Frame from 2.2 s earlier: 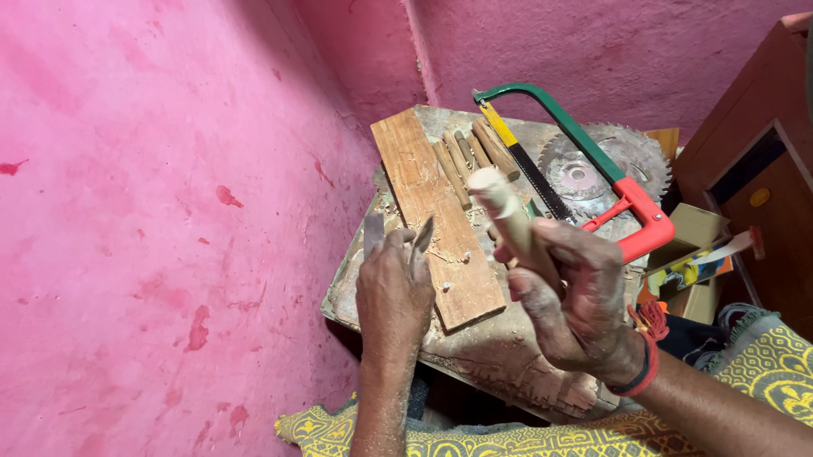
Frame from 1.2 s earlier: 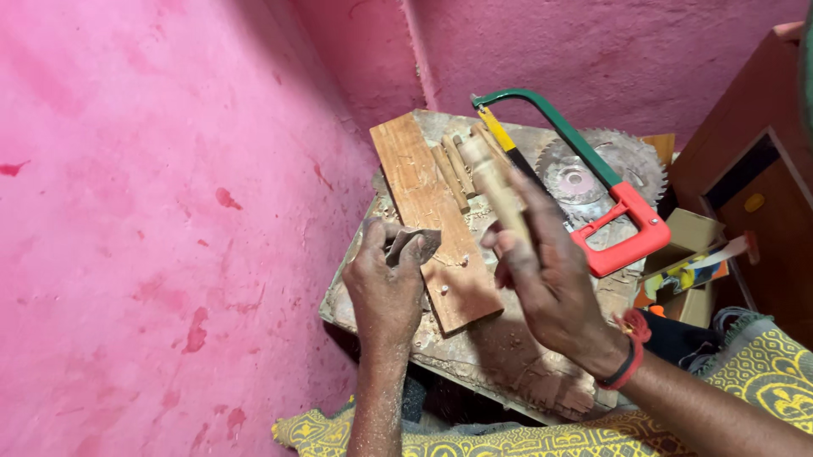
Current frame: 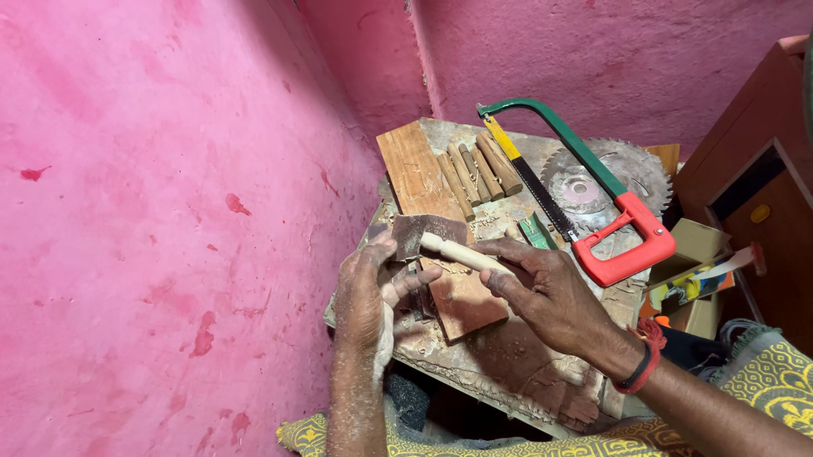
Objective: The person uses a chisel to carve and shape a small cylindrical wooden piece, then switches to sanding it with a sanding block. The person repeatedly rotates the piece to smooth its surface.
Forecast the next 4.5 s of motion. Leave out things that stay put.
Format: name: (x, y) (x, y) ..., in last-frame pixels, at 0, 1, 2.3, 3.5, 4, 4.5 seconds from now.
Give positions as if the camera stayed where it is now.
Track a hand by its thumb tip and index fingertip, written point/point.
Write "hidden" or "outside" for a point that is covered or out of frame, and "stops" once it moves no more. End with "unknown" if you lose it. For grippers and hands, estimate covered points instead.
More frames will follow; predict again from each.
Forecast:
pale wooden peg with rounded head: (467, 256) (448, 261) (449, 285) stops
brown sandpaper piece: (426, 235) (406, 223) (411, 255) (409, 264) stops
left hand: (383, 237)/(403, 226) (384, 243)/(410, 242) (391, 249)/(415, 237) (384, 252)/(410, 250) stops
right hand: (484, 276)/(475, 250) (485, 270)/(451, 249) (461, 314)/(456, 284) (455, 307)/(456, 286) (466, 302)/(464, 291) (467, 298)/(464, 289)

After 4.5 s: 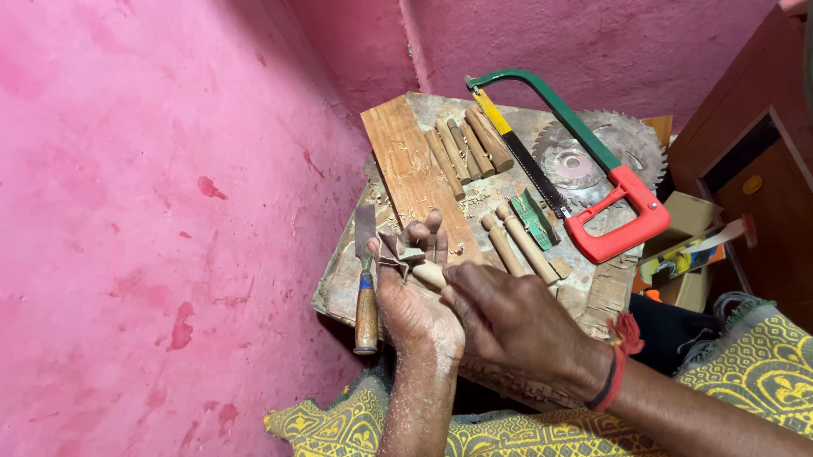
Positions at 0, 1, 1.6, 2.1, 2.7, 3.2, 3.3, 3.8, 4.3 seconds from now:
right hand: (454, 288)/(452, 278) (450, 297)/(453, 286) (454, 280)/(466, 283) (453, 282)/(458, 282) (461, 271)/(464, 275) (446, 282)/(458, 281) (451, 273)/(457, 283) (454, 275)/(452, 279) (456, 278)/(461, 282)

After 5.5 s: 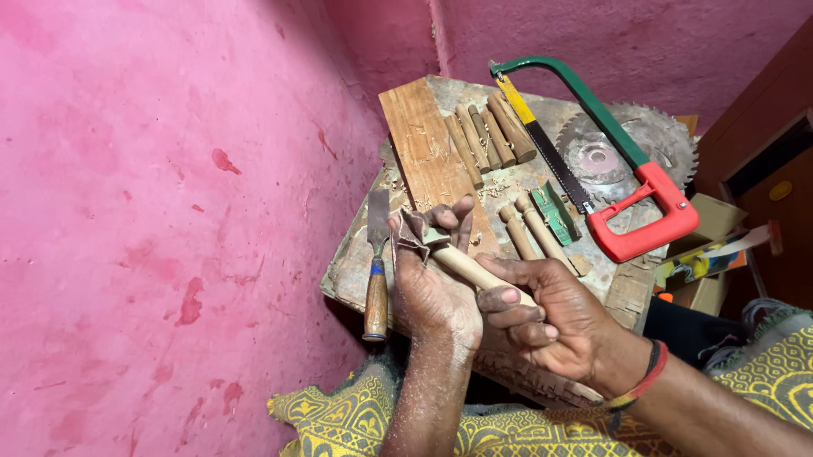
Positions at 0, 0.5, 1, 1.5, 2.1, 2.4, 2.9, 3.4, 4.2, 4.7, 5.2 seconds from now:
pale wooden peg with rounded head: (474, 273) (469, 270) (462, 269) (461, 271) (462, 272) (463, 261) (470, 268) (474, 275) (464, 260) stops
right hand: (487, 263)/(477, 271) (487, 264)/(479, 271) (480, 267)/(482, 266) (475, 283)/(478, 268) (483, 265)/(483, 266) (478, 271)/(487, 264) (488, 258)/(484, 265) (489, 269)/(477, 276) (481, 281)/(484, 258) (486, 282)/(488, 266) (494, 263)/(491, 253)

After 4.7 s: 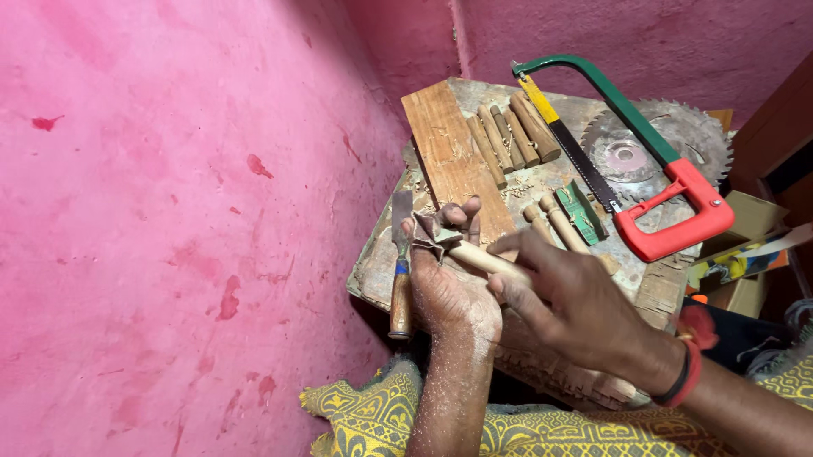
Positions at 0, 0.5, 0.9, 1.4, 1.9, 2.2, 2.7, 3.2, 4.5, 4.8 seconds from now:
pale wooden peg with rounded head: (484, 261) (481, 262) (489, 270) (476, 269) (478, 266) (490, 262) (499, 267) (513, 249) (491, 219) (476, 238)
brown sandpaper piece: (434, 236) (437, 237) (438, 236) (433, 242) (438, 238) (436, 230) (380, 224) (396, 219) (423, 218) (454, 199)
left hand: (407, 224)/(440, 224) (406, 225)/(437, 220) (406, 223)/(438, 228) (400, 230)/(435, 231) (409, 226)/(441, 224) (401, 224)/(434, 221) (331, 212)/(368, 198) (376, 210)/(395, 186) (424, 213)/(433, 187) (459, 202)/(456, 192)
right hand: (500, 278)/(502, 262) (507, 259)/(505, 249) (493, 265)/(497, 268) (500, 265)/(506, 263) (491, 278)/(492, 264) (518, 261)/(498, 269) (520, 254)/(494, 262) (538, 234)/(510, 241) (501, 255)/(491, 235) (483, 272)/(482, 245)

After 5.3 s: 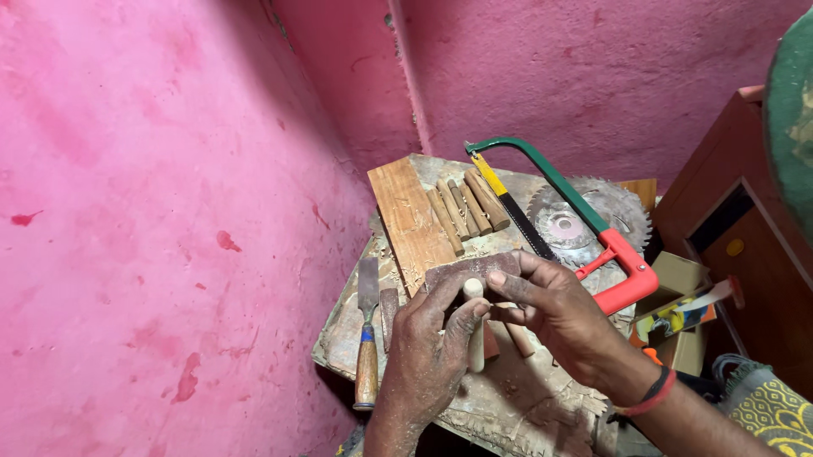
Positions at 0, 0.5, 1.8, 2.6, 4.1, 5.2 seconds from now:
pale wooden peg with rounded head: (475, 330) (450, 274) (445, 297) (432, 307) (460, 298) (459, 293)
brown sandpaper piece: (470, 272) (504, 259) (489, 271) (483, 284) (486, 271) (483, 272)
left hand: (484, 302)/(479, 275) (453, 267)/(459, 256) (462, 289)/(448, 272) (478, 292)/(468, 286) (476, 291)/(462, 277) (474, 292)/(467, 280)
right hand: (501, 276)/(487, 277) (527, 251)/(518, 252) (496, 283)/(472, 278) (488, 294)/(474, 276) (495, 285)/(469, 275) (499, 292)/(472, 274)

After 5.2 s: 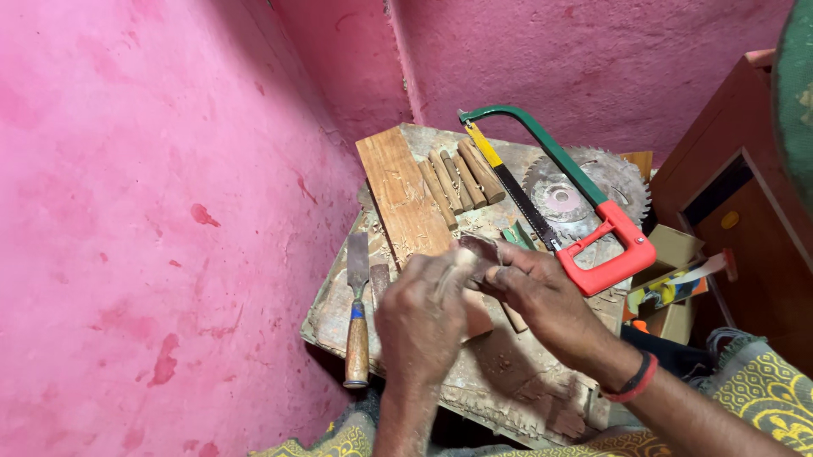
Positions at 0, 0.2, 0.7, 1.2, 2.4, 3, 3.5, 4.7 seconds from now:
pale wooden peg with rounded head: (453, 274) (464, 287) (450, 295) (447, 292) (427, 283) (448, 294) stops
brown sandpaper piece: (479, 253) (479, 254) (469, 254) (466, 250) (462, 267) (470, 253) (470, 251) (466, 247)
right hand: (496, 273)/(467, 255) (492, 276)/(464, 255) (484, 294)/(465, 233) (482, 289)/(466, 230) (479, 293)/(464, 233) (482, 287)/(468, 235) (483, 288)/(471, 237) (480, 284)/(464, 232)

